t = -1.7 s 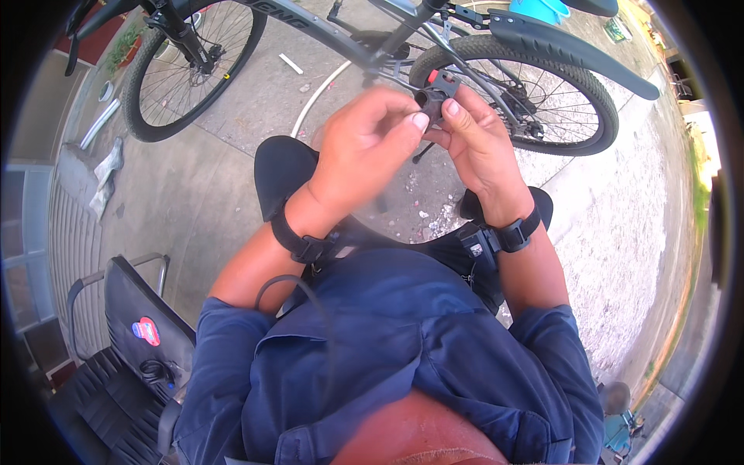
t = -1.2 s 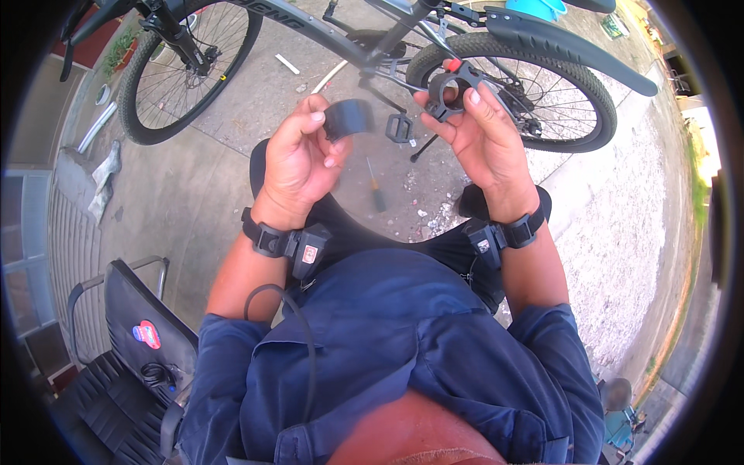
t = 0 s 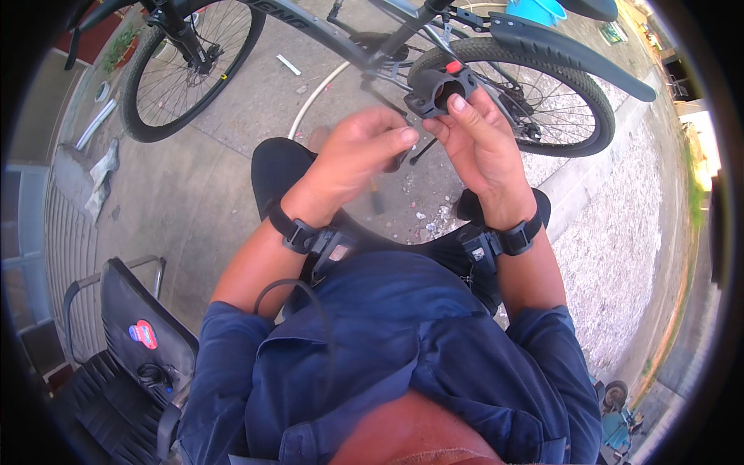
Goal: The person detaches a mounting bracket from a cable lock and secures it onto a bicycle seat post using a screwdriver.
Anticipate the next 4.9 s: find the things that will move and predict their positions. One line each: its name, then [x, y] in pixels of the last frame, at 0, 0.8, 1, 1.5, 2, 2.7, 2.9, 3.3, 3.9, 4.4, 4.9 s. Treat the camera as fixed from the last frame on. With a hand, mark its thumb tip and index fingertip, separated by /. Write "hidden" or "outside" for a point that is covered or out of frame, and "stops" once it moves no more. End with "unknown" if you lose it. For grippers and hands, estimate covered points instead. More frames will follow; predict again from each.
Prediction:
black mounting bracket with red button: [442, 90] [444, 114] [448, 114] [442, 116] [429, 118] [423, 126] [422, 134] [423, 141] [454, 112] [442, 98] [435, 120]
curved black rubber shim: [396, 158] [383, 140] [365, 139] [365, 157] [375, 164] [367, 167] [362, 172] [362, 181] hidden hidden hidden
curved black rubber shim: hidden hidden hidden hidden hidden hidden hidden hidden [393, 124] [407, 134] [406, 133]
left hand: [410, 132]/[409, 137] [386, 126]/[392, 118] [357, 126]/[365, 116] [369, 125]/[380, 120] [408, 126]/[414, 105] [397, 124]/[408, 115] [394, 132]/[406, 136] [394, 143]/[398, 150] [377, 123]/[379, 129] [391, 133]/[395, 136] [402, 134]/[404, 121]
right hand: [459, 97]/[440, 76] [435, 129]/[435, 92] [445, 120]/[442, 90] [440, 122]/[427, 90] [430, 129]/[420, 95] [424, 141]/[417, 102] [430, 145]/[414, 106] [437, 139]/[407, 113] [459, 103]/[426, 89] [454, 98]/[424, 89] [440, 112]/[420, 116]

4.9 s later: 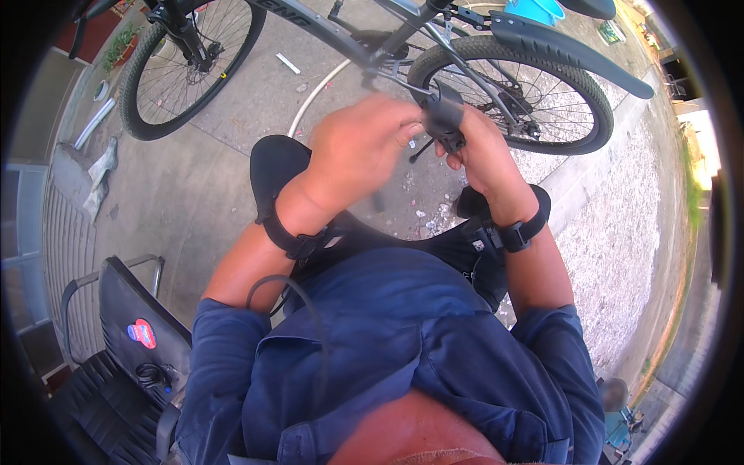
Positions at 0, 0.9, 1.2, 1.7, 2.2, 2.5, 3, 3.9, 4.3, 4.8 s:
black mounting bracket with red button: [444, 117] [446, 130] [449, 120] [448, 114] [452, 113] [452, 115] [454, 161] [460, 153] [455, 155] [446, 160]
curved black rubber shim: hidden hidden hidden hidden hidden hidden [401, 115] [375, 121] [361, 114] [370, 115]
curved black rubber shim: [417, 129] [417, 127] [418, 124] [415, 124] [421, 117] [422, 120] [422, 115] [430, 111] [414, 103] [410, 114]
left hand: [416, 130]/[419, 118] [394, 140]/[411, 123] [418, 140]/[409, 116] [420, 146]/[409, 110] [418, 134]/[408, 107] [419, 137]/[407, 107] [414, 135]/[402, 103] [362, 130]/[377, 93] [362, 111]/[368, 102] [373, 110]/[372, 102]
right hand: [449, 110]/[429, 113] [453, 141]/[434, 99] [439, 145]/[440, 94] [460, 115]/[450, 91] [468, 115]/[453, 90] [468, 110]/[452, 91] [455, 111]/[436, 117] [456, 114]/[443, 108] [447, 119]/[435, 109] [430, 127]/[421, 122]

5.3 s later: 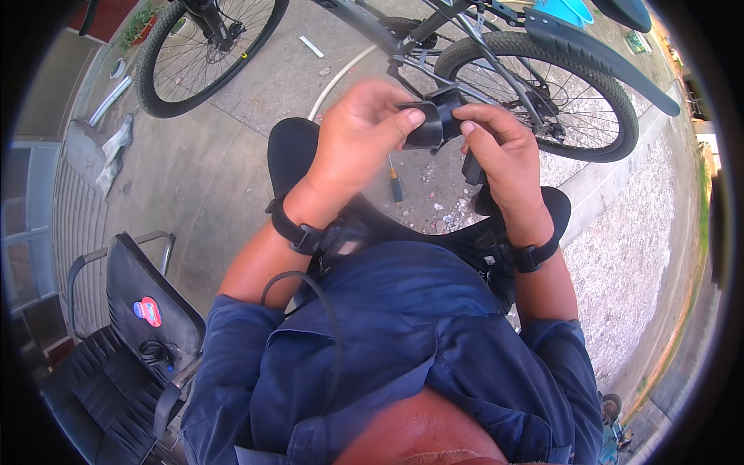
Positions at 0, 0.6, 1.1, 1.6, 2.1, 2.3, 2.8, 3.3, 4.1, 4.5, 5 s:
black mounting bracket with red button: [473, 166] [459, 176] [458, 175] [466, 176] [481, 186] [478, 186] [477, 178] [478, 173] [450, 161] [475, 141] [461, 127]
curved black rubber shim: [420, 124] [416, 114] [423, 119] [410, 106] hidden hidden hidden hidden [417, 112] [398, 101] [399, 106]
curved black rubber shim: [449, 113] [435, 124] [433, 124] [432, 126] [437, 140] [432, 136] [434, 120] [437, 121] [439, 105] [411, 106] [412, 112]
left hand: [418, 115]/[410, 101] [420, 109]/[406, 80] [420, 112]/[411, 108] [412, 112]/[410, 115] [412, 138]/[423, 106] [408, 134]/[415, 117] [407, 121]/[409, 96] [409, 126]/[420, 96] [424, 121]/[419, 101] [398, 101]/[399, 102] [402, 109]/[405, 113]
right hand: [464, 128]/[457, 118] [451, 139]/[445, 126] [447, 127]/[437, 107] [453, 137]/[434, 109] [461, 148]/[433, 122] [457, 146]/[431, 121] [459, 126]/[439, 118] [461, 125]/[446, 121] [451, 109]/[436, 99] [492, 95]/[455, 103] [486, 99]/[451, 100]

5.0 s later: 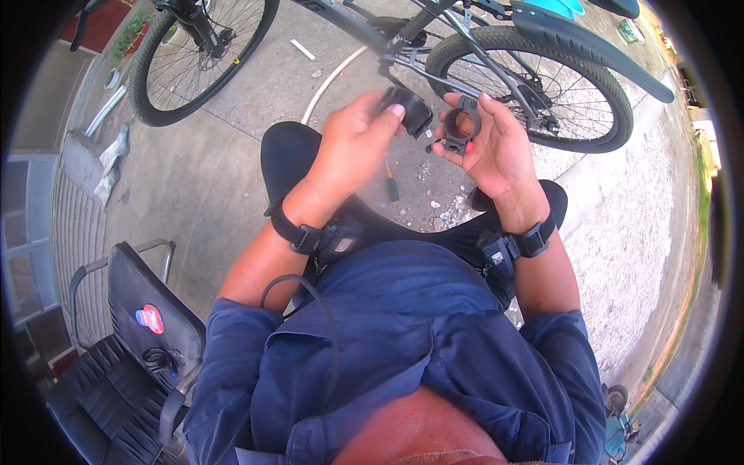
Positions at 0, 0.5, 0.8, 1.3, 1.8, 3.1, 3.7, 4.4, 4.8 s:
curved black rubber shim: [396, 106] [417, 120] [411, 119] [418, 128] [421, 147] hidden hidden hidden hidden
curved black rubber shim: [410, 112] [432, 129] [425, 127] [432, 134] [429, 147] [432, 140] [441, 126] [444, 127] hidden
left hand: [400, 109]/[402, 113] [418, 126]/[417, 127] [413, 125]/[413, 130] [427, 132]/[433, 140] [422, 152]/[423, 162] [423, 138]/[424, 127] [432, 151]/[428, 136] [441, 159]/[438, 148] [437, 147]/[424, 127]
right hand: [485, 96]/[449, 98] [475, 107]/[449, 92] [473, 111]/[448, 89] [466, 121]/[456, 97] [434, 170]/[444, 125] [437, 156]/[443, 117] [452, 138]/[453, 102] [457, 134]/[445, 106] [464, 127]/[437, 102]

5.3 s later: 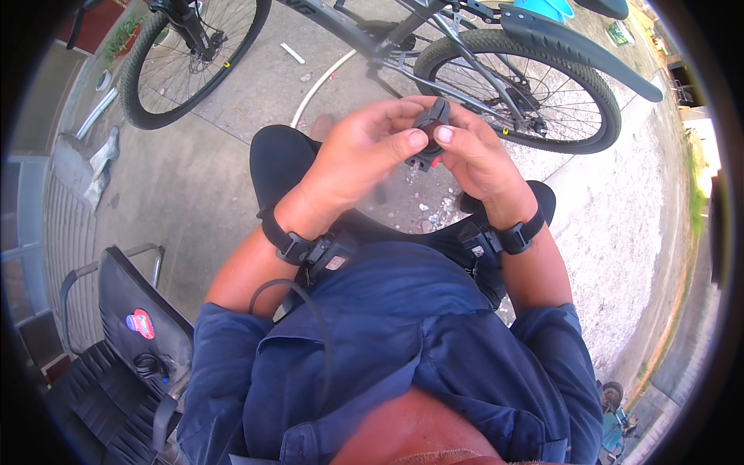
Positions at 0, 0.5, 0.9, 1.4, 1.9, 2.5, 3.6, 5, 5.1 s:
black mounting bracket with red button: [430, 133] [422, 122] [416, 123] [426, 128] [435, 130] [436, 115] [437, 86] [435, 61] [435, 60]
left hand: [431, 140]/[433, 111] [418, 136]/[409, 99] [413, 135]/[408, 103] [426, 148]/[416, 116] [435, 141]/[426, 120] [433, 108]/[422, 104] [434, 67]/[423, 88] [424, 44]/[427, 59] [424, 44]/[428, 58]
right hand: [448, 132]/[406, 107] [433, 132]/[424, 112] [428, 136]/[425, 111] [445, 147]/[431, 102] [444, 140]/[433, 102] [444, 103]/[437, 86] [445, 62]/[429, 70] [432, 91]/[441, 48] [432, 89]/[441, 49]

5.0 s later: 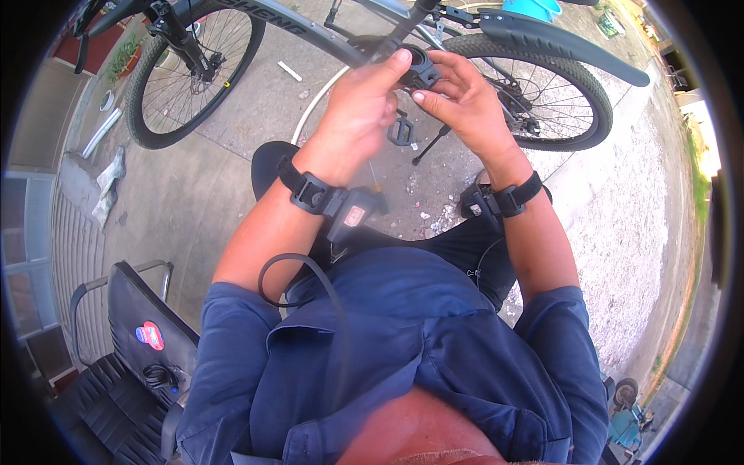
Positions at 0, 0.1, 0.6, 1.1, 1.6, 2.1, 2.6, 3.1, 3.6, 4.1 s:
black mounting bracket with red button: [418, 70] [419, 70] [420, 68] [421, 78] [425, 105] [428, 115] [425, 116] [420, 115] [418, 119] [443, 87]
left hand: [405, 54]/[411, 69] [406, 54]/[412, 68] [403, 61]/[411, 68] [396, 63]/[402, 75] [406, 83]/[406, 99] [410, 87]/[414, 109] [405, 77]/[432, 97] [398, 79]/[425, 93] [403, 82]/[424, 97] [400, 63]/[416, 75]
right hand: [418, 99]/[425, 57] [418, 97]/[424, 58] [427, 90]/[423, 58] [457, 93]/[435, 55] [453, 116]/[425, 59] [448, 129]/[420, 68] [449, 125]/[428, 72] [444, 122]/[423, 69] [441, 132]/[421, 79] [458, 107]/[443, 67]

